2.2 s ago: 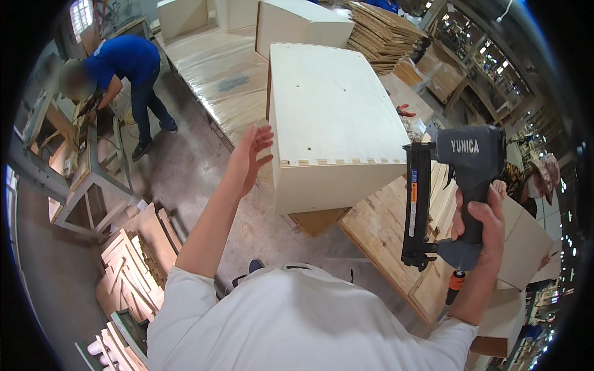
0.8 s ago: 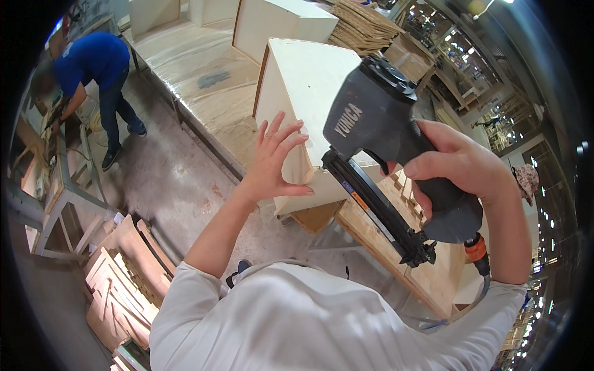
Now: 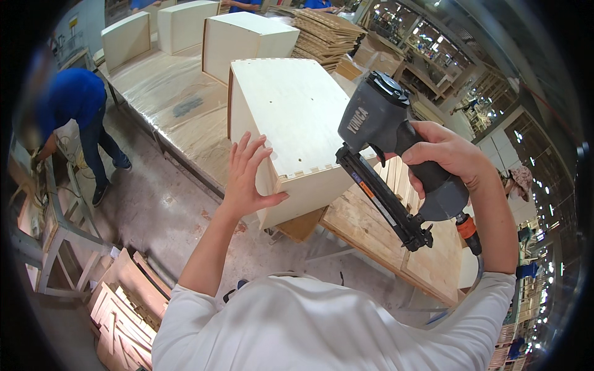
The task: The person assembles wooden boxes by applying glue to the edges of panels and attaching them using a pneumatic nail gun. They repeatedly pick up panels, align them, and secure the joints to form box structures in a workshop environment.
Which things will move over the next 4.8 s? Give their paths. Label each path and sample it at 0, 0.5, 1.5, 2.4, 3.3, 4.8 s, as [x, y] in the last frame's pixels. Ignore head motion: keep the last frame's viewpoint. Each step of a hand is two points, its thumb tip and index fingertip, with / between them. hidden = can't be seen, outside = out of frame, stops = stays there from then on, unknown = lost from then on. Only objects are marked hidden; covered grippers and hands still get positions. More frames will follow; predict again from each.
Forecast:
white plywood drawer box: [288, 134] [288, 134] [288, 134] [263, 124] [271, 143] [284, 138]
gray pneumatic nail gun: [397, 156] [395, 154] [389, 148] [391, 219] stops
white plastic glue bag: hidden hidden hidden [360, 136] [364, 133] [258, 150]
left hand: [285, 193]/[272, 149] [282, 191]/[269, 149] [281, 192]/[267, 150] [223, 127]/[205, 121] [188, 201]/[191, 188] [213, 182]/[222, 169]
right hand: [405, 157]/[397, 152] [406, 154]/[393, 152] [399, 153]/[391, 150] [382, 233]/[390, 219] [360, 134]/[358, 138] [259, 150]/[261, 141]

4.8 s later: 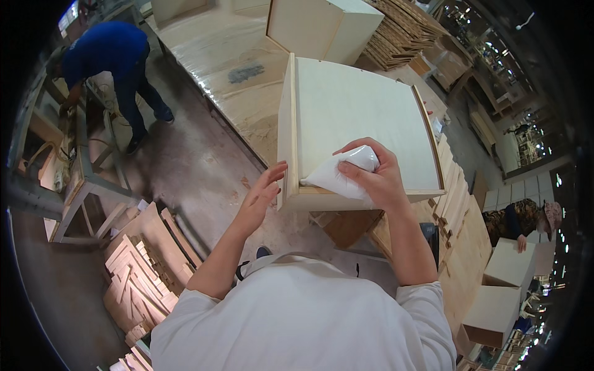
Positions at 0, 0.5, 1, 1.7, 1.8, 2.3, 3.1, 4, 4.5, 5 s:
white plastic glue bag: [345, 173] [388, 180] [461, 195] [434, 186] [424, 176] [434, 147] stops
flat wooden strip: hidden hidden hidden hidden hidden [442, 162] [473, 174] [383, 161] [395, 167] [399, 172]
left hand: [275, 183]/[285, 165] [282, 195]/[283, 165] [294, 199]/[271, 167] [395, 207]/[398, 187] [396, 196]/[398, 181] [381, 189]/[385, 184] [437, 196]/[443, 175] [392, 174]/[385, 149] [378, 176]/[372, 154] [376, 184]/[374, 158]
right hand: [341, 165]/[345, 153] [384, 172]/[390, 165] [457, 185]/[461, 184] [437, 182]/[433, 171] [428, 175]/[425, 165] [437, 167]/[444, 168] [462, 190]/[459, 185] [420, 170]/[414, 149] [416, 171]/[409, 153] [412, 174]/[407, 165]

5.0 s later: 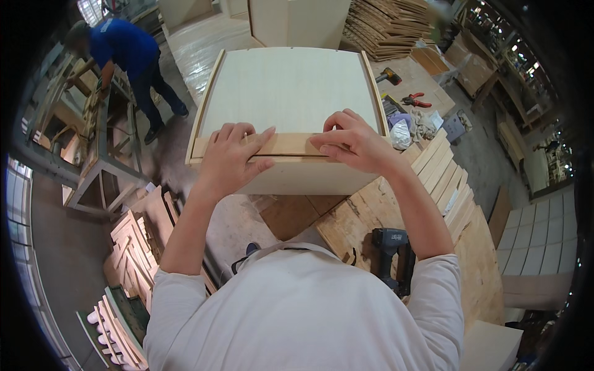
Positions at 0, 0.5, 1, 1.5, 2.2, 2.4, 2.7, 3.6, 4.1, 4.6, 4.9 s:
white plywood drawer box: [288, 116] [288, 116] [288, 116] [288, 116] [287, 119] [290, 114] [290, 114] [290, 114] [290, 114] [308, 124] [347, 159]
gray pneumatic nail gun: [393, 257] [393, 257] [393, 257] [393, 257] [393, 257] [393, 257] [393, 254] [327, 240] [319, 238] [357, 263] [379, 262]
flat wooden strip: [288, 145] [301, 145] [302, 145] [298, 145] [251, 145] [245, 140] [245, 140] [245, 140] [245, 140] [262, 136] [346, 152]
left hand: [269, 161]/[269, 132] [269, 167]/[268, 137] [264, 166]/[262, 139] [266, 164]/[260, 140] [219, 107]/[224, 104] [268, 150]/[272, 142] [292, 160]/[287, 163] [267, 136]/[273, 150] [271, 141]/[274, 152] [319, 135]/[314, 145] [383, 198]/[393, 185]
right hand: [327, 153]/[317, 140] [384, 99]/[387, 76] [341, 115]/[354, 85] [345, 104]/[356, 78] [295, 201]/[311, 180] [376, 256]/[397, 248] [372, 269]/[400, 253] [317, 260]/[315, 259] [306, 255]/[308, 256] [343, 275]/[338, 272] [355, 270]/[353, 269]

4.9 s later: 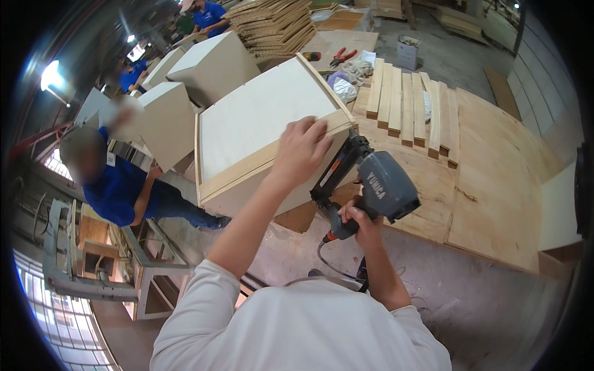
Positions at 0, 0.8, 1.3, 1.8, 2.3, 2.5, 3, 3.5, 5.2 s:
gray pneumatic nail gun: [367, 187] [360, 170] [341, 175] [325, 189] [313, 194] [312, 188] [297, 204] [295, 211] [326, 233]
left hand: [321, 136]/[323, 122] [312, 128]/[315, 113] [284, 147]/[289, 131] [259, 164]/[261, 147] [259, 165]/[261, 151] [264, 157]/[264, 142] [243, 178]/[239, 163] [222, 178]/[229, 163] [302, 175]/[286, 166]
right hand: [352, 208]/[350, 209] [351, 185]/[350, 190] [334, 193]/[331, 190] [316, 208]/[317, 209] [306, 215]/[307, 214] [308, 206]/[308, 208] [293, 225]/[294, 224] [288, 231]/[290, 229] [310, 238]/[318, 227]

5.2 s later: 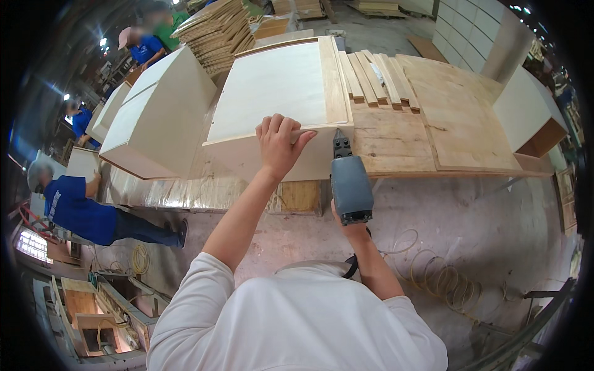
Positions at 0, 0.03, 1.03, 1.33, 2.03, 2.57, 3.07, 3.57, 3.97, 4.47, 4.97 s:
white plywood drawer box: [280, 104] [280, 104] [280, 104] [280, 104] [277, 108] [271, 123] [283, 123] [378, 73] [492, 103] [474, 101] [474, 101]
gray pneumatic nail gun: [350, 184] [351, 184] [408, 148] [391, 129] [407, 124] stops
flat wooden strip: [332, 80] [332, 80] [332, 80] [332, 80] [324, 73] [295, 114] [313, 127] [449, 125] [511, 143] [509, 112] [509, 112]
left hand: [314, 134]/[297, 129] [314, 134]/[297, 129] [318, 119]/[295, 96] [296, 110]/[290, 105] [262, 131]/[265, 135] [226, 157]/[229, 164] [226, 168]/[211, 155] [336, 95]/[309, 60] [465, 79]/[446, 49] [424, 86]/[418, 86] [189, 163]/[188, 164]
right hand: [331, 202]/[335, 187] [331, 202]/[335, 187] [402, 158]/[404, 141] [388, 140]/[398, 124] [338, 116]/[311, 136] [357, 99]/[340, 73] [366, 66]/[362, 60] [499, 97]/[503, 97] [551, 159]/[549, 149] [528, 140]/[525, 115] [346, 69]/[345, 59]

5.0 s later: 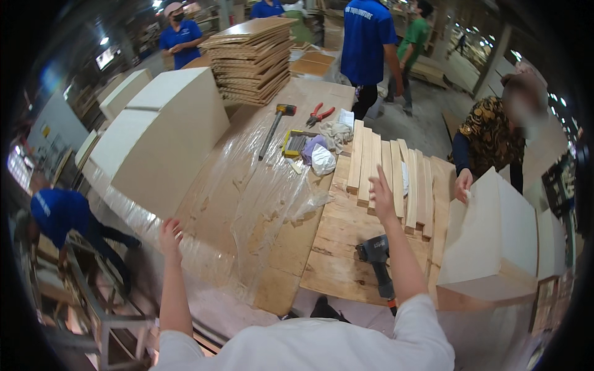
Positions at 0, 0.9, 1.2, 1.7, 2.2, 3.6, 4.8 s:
gray pneumatic nail gun: [377, 262] [377, 262] [377, 262] [391, 259] [388, 257] [271, 295] [194, 314]
white plywood drawer box: [144, 160] [147, 160] [146, 161] [174, 207] [205, 234] [193, 240] [193, 240]
left hand: [174, 217]/[175, 213] [141, 188]/[135, 195] [149, 197]/[145, 196] [207, 267]/[200, 258] [220, 308]/[216, 298] [220, 306]/[214, 293] [210, 301]/[207, 288]
right hand: [380, 179]/[383, 162] [346, 138]/[347, 132] [347, 167]/[357, 155] [381, 273]/[398, 252] [389, 260]/[393, 250] [229, 321]/[251, 285] [172, 348]/[189, 329]

